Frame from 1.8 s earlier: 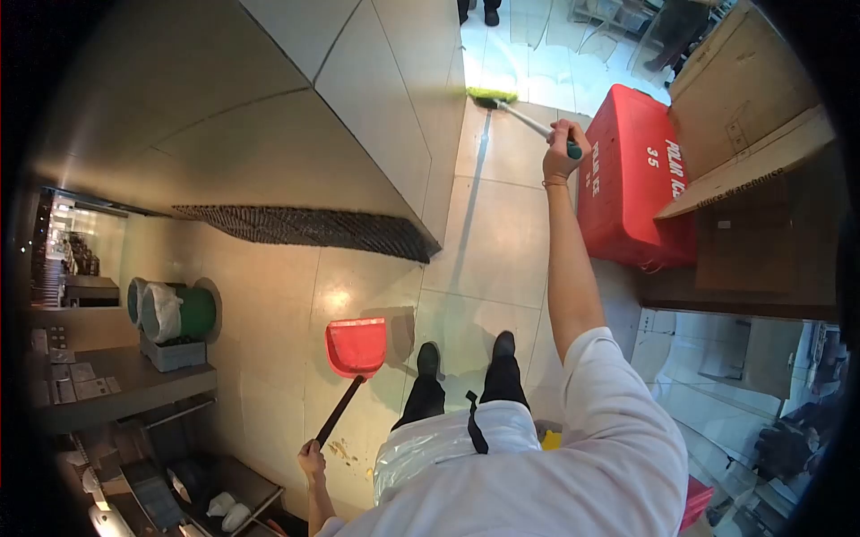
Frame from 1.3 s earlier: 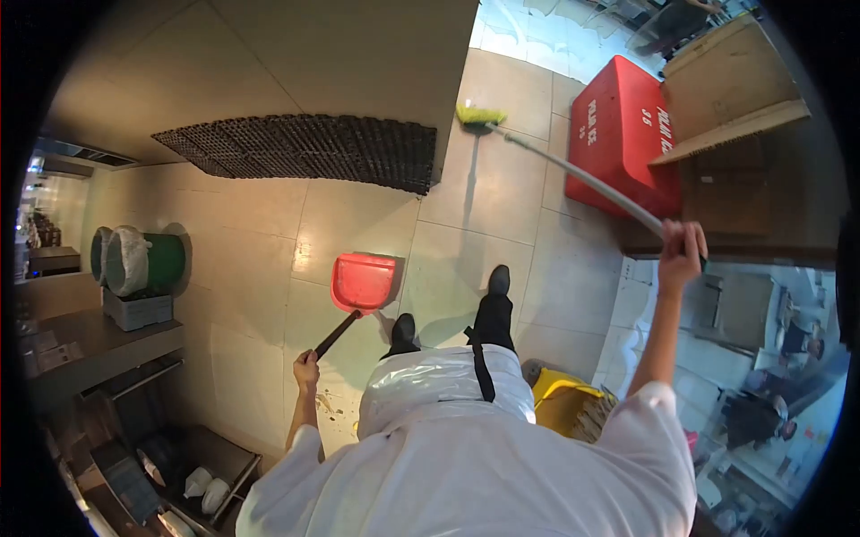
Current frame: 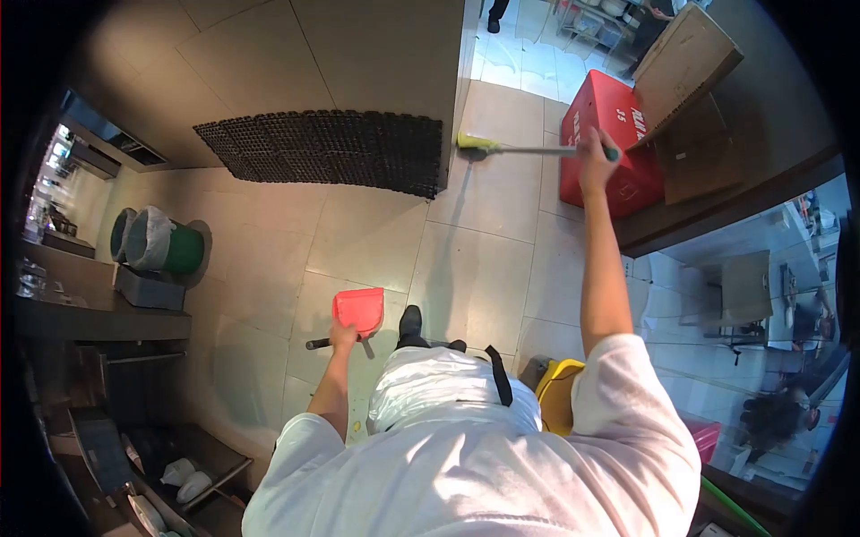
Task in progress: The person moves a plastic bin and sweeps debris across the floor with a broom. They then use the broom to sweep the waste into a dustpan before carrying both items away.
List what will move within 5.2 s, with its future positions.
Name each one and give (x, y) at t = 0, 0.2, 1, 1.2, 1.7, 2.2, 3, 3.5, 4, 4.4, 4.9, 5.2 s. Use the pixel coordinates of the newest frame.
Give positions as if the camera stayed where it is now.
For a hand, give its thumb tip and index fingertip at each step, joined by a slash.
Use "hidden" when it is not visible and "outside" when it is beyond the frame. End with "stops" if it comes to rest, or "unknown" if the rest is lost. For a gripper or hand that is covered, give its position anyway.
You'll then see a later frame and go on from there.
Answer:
grey-handled broom with green bristles: (531, 150) (570, 256) (301, 274) (193, 255) (201, 262) (182, 271) (265, 227) (288, 255) (218, 286) (304, 357) (287, 463) (350, 340)
left hand: (353, 322)/(334, 318) (467, 290)/(460, 269) (356, 273)/(340, 258) (227, 260)/(223, 255) (260, 259)/(260, 263) (232, 271)/(226, 275) (307, 239)/(308, 239) (347, 274)/(348, 274) (254, 293)/(256, 290) (360, 344)/(365, 340) (337, 453)/(344, 448) (405, 321)/(409, 313)
right hand: (591, 128)/(590, 143) (705, 278)/(702, 299) unknown

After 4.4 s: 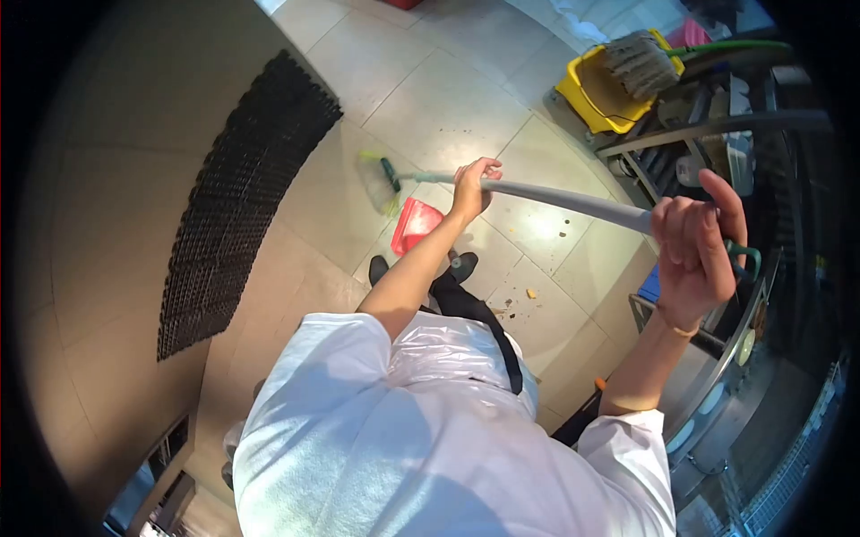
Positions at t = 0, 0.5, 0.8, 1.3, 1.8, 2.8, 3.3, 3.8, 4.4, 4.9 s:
grey-handled broom with green bristles: (524, 191) (660, 256) (536, 109) (410, 15) (438, 17) outside outside outside outside outside
left hand: (499, 174)/(497, 167) (621, 240)/(617, 231) (504, 102)/(496, 98) (445, 63)/(436, 66) (485, 91)/(482, 92) outside outside outside outside outside
right hand: (711, 223)/(694, 170) (775, 448)/(786, 458) (697, 223)/(724, 200) unknown

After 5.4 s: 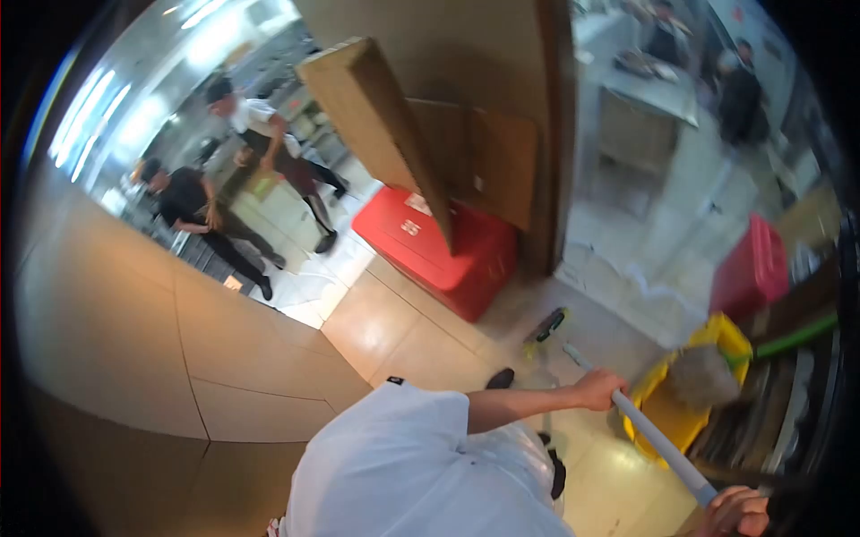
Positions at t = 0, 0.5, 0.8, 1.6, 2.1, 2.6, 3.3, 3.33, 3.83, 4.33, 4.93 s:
grey-handled broom with green bristles: (629, 408) (531, 259) (490, 233) (481, 242) (468, 251) (471, 298) (536, 307) (540, 318) (528, 485) (583, 455) outside
left hand: (622, 400)/(618, 393) (544, 282)/(544, 276) (523, 261)/(524, 257) (516, 268)/(516, 262) (503, 268)/(502, 260) (512, 301)/(508, 301) (550, 317)/(550, 317) (555, 325)/(555, 326) (543, 486)/(544, 479) (593, 426)/(598, 422) outside
right hand: outside (514, 202)/(515, 215) (446, 166)/(457, 180) (418, 174)/(430, 187) (411, 202)/(424, 210) (410, 297)/(422, 302) (513, 302)/(515, 302) (522, 313)/(522, 313) outside (558, 512)/(564, 507) unknown

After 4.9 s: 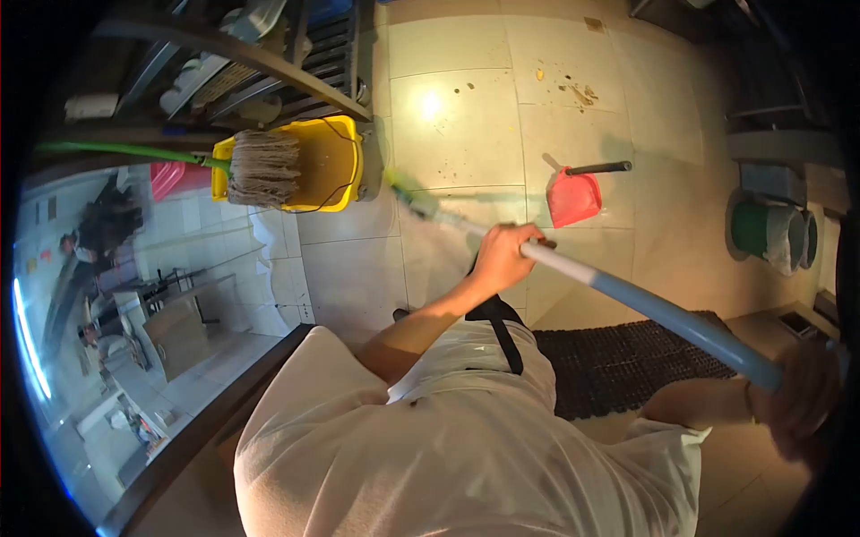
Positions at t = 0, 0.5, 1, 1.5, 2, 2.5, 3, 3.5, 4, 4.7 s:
grey-handled broom with green bristles: (558, 262) (615, 190) (494, 116) outside outside (521, 41) (537, 124) (503, 125) (481, 135) (581, 77)
left hand: (540, 245)/(540, 242) (567, 170)/(565, 162) (465, 159)/(466, 153) (573, 41)/(566, 42) (536, 12)/(528, 10) (511, 79)/(503, 79) (521, 140)/(521, 139) (487, 135)/(486, 138) (459, 145)/(459, 143) (583, 99)/(580, 96)
right hand: (804, 378)/(786, 377) (806, 271)/(777, 217) (633, 7)/outside unknown

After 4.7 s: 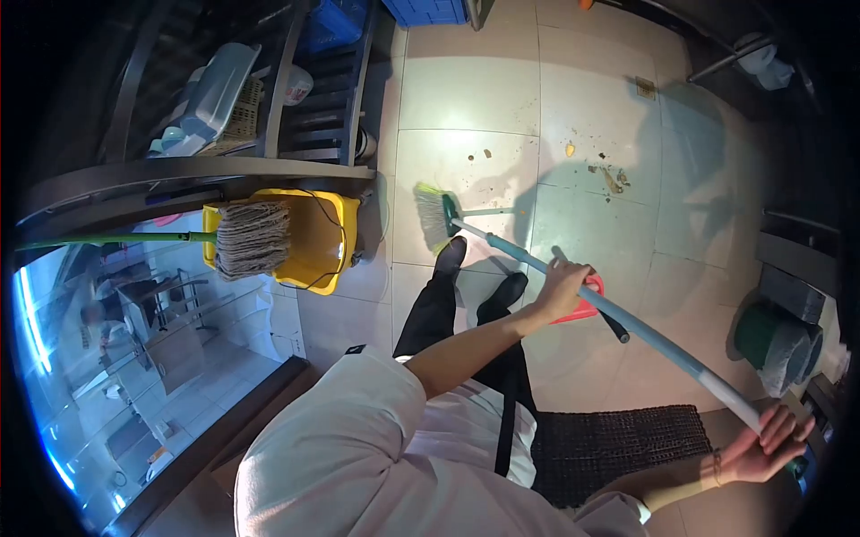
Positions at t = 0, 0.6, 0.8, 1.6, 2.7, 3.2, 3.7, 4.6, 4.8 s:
grey-handled broom with green bristles: (591, 297) (527, 264) (542, 216) (705, 333) (776, 112) (589, 27) (750, 84) (781, 231) (763, 258)
left hand: (593, 285)/(592, 278) (546, 242)/(542, 239) (552, 197)/(551, 192) (665, 275)/(666, 263) (697, 143)/(689, 136) (539, 44)/(537, 42) (677, 84)/(670, 81) (734, 211)/(730, 197) (703, 238)/(696, 221)

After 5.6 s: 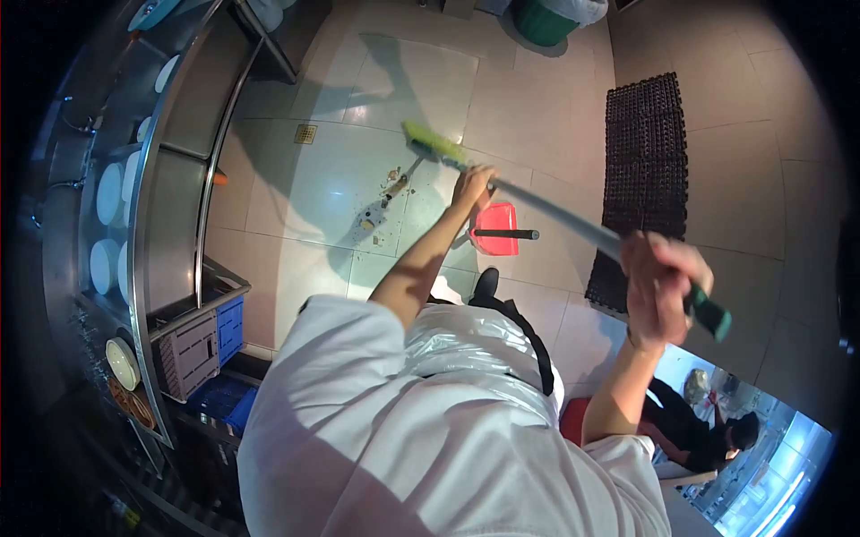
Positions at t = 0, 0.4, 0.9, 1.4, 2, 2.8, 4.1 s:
grey-handled broom with green bristles: (537, 203) (525, 256) (540, 255) (644, 271) (656, 253) (487, 353) (432, 355)
red long-handled dustpan: (496, 230) (496, 230) (496, 230) (496, 230) (502, 238) (360, 319) (360, 329)
left hand: (502, 186)/(493, 179) (502, 239)/(489, 236) (517, 232)/(499, 236) (526, 269)/(515, 248) (511, 275)/(510, 270) (360, 370)/(359, 366) (346, 390)/(345, 382)
right hand: (683, 295)/(656, 241) (777, 421)/(787, 363) (750, 377)/(751, 317) (750, 310)/(728, 263) (758, 264)/(732, 273) (575, 346)/(559, 346) (579, 280)/(538, 249)

